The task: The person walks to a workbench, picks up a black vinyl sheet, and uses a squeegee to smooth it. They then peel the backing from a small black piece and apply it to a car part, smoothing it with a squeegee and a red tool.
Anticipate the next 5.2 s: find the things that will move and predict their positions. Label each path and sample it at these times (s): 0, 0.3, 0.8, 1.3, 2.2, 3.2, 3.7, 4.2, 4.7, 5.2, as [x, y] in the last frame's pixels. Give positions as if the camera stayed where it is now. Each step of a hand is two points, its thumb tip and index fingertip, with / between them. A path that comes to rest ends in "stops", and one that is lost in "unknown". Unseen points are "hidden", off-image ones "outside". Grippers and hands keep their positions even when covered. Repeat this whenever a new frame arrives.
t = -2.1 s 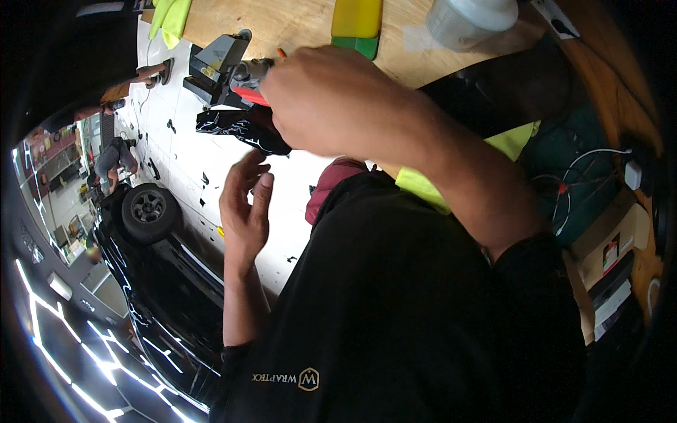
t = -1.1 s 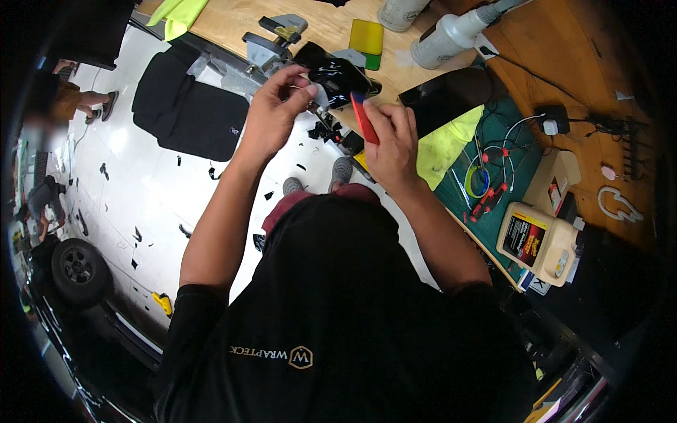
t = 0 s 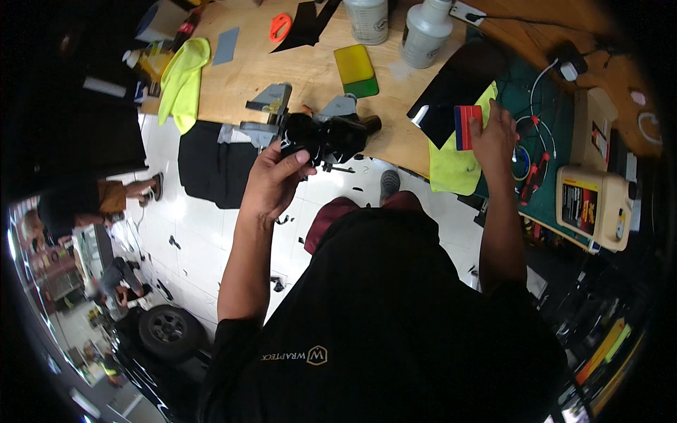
glossy black vinyl film piece: [315, 139] [317, 135] [318, 144] [322, 137] [319, 141] [328, 148] [328, 149] [334, 148] stops
left hand: [304, 154]/[306, 139] [307, 150]/[314, 139] [302, 147]/[307, 141] [296, 148]/[307, 140] [290, 152]/[299, 152] [298, 142]/[325, 148] [292, 141]/[320, 147] [292, 144]/[321, 150] [292, 140]/[318, 146] [297, 136]/[323, 148]
right hand: [471, 118]/[486, 107] [343, 195]/[326, 195] [336, 165]/[335, 173] [337, 170]/[321, 170] [328, 169]/[319, 166] [334, 167]/[324, 185] [343, 162]/[336, 167] [333, 173]/[337, 174] [332, 164]/[339, 162] [338, 167]/[337, 170]

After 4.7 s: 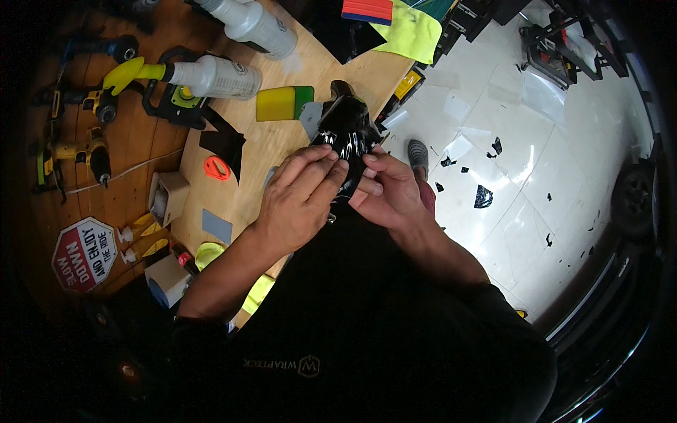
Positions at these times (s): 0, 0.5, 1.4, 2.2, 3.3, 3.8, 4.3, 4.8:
left hand: [327, 189]/[343, 162] [324, 182]/[346, 156] [326, 186]/[349, 161] [323, 188]/[347, 162] [328, 189]/[350, 162] [328, 185]/[349, 157] [330, 196]/[326, 169] [374, 195]/[370, 159]
right hand: [369, 155]/[369, 146] [373, 148]/[376, 150] [366, 164]/[356, 152] [367, 169]/[357, 156] [374, 170]/[361, 155] [371, 167]/[361, 153] [370, 171]/[359, 153] [377, 177]/[367, 153]

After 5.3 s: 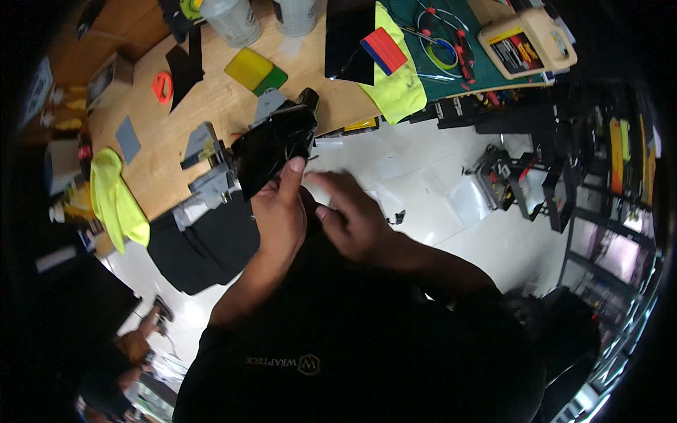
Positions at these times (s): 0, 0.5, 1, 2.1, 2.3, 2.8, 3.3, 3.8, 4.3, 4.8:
red squeegee with blue edge: [383, 51] [383, 51] [383, 51] [384, 47] [355, 80] [311, 116] [302, 119] [361, 47] stops
glossy black vinyl film piece: [273, 148] [276, 149] [273, 158] [273, 160] [274, 158] [266, 166] [262, 166] [276, 158] [298, 135] [295, 132]
left hand: [295, 165]/[297, 154] [294, 157]/[293, 145] [284, 169]/[281, 164] [284, 169]/[291, 166] [283, 164]/[292, 159] [275, 164]/[283, 160] [278, 165]/[274, 158] [295, 178]/[295, 181] [270, 185]/[290, 156] [262, 178]/[286, 159]
right hand: [325, 206]/[318, 171] [381, 86]/[372, 74] [371, 55]/[360, 47] [374, 46]/[364, 35] [345, 69]/[333, 69] [301, 105]/[302, 95] [294, 106]/[292, 96] [362, 98]/[353, 87] [311, 165]/[307, 175] [292, 178]/[295, 156]

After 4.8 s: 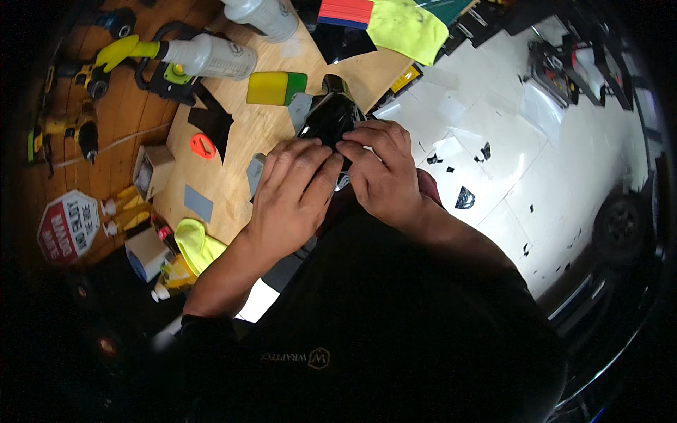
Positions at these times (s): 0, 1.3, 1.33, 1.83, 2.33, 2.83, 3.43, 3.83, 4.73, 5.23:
glossy black vinyl film piece: [332, 125] [329, 128] [329, 129] [328, 127] [324, 130] [322, 131] [335, 129] [333, 132] [328, 143] [328, 146]
left hand: [324, 183]/[336, 154] [306, 183]/[330, 161] [306, 183]/[330, 161] [305, 183]/[327, 160] [310, 190]/[325, 162] [307, 152]/[304, 127] [322, 175]/[340, 153] [331, 180]/[339, 161] [283, 157]/[312, 138] [309, 159]/[326, 144]
right hand: [354, 167]/[344, 147] [342, 169]/[337, 153] [341, 168]/[336, 154] [337, 168]/[332, 155] [336, 167]/[331, 154] [339, 161]/[330, 143] [361, 168]/[349, 156] [355, 168]/[347, 159] [356, 173]/[346, 158] [357, 176]/[345, 162]

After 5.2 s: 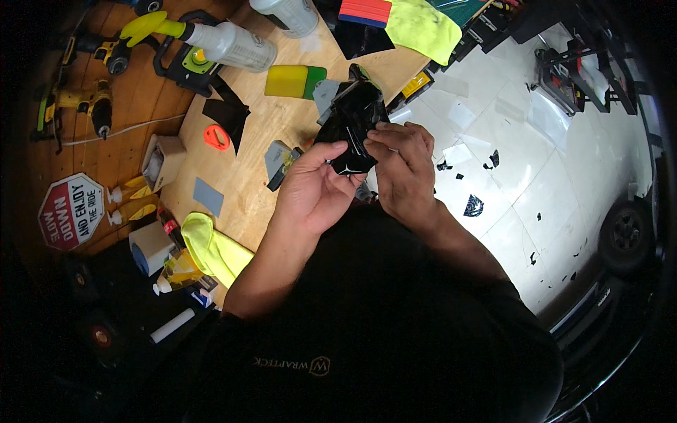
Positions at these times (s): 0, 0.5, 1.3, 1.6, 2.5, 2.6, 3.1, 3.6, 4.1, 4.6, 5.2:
glossy black vinyl film piece: [351, 131] [348, 128] [353, 110] [354, 104] [351, 98] [348, 98] [331, 111] [343, 106] [349, 102] [341, 118] [341, 118]
left hand: [332, 143]/[349, 130] [328, 148]/[340, 136] [352, 122]/[333, 84] [358, 121]/[337, 83] [352, 115]/[329, 80] [352, 116]/[328, 82] [337, 131]/[314, 94] [350, 122]/[328, 86] [354, 113]/[311, 83] [353, 132]/[287, 116] [352, 130]/[283, 120]
right hand: [379, 162]/[369, 146] [374, 164]/[365, 147] [359, 159]/[354, 141] [354, 170]/[353, 132] [376, 98]/[376, 85] [373, 98]/[373, 84] [365, 106]/[354, 101] [363, 104]/[371, 63] [371, 104]/[387, 53] [362, 25]/[361, 3] [359, 10]/[347, 3]

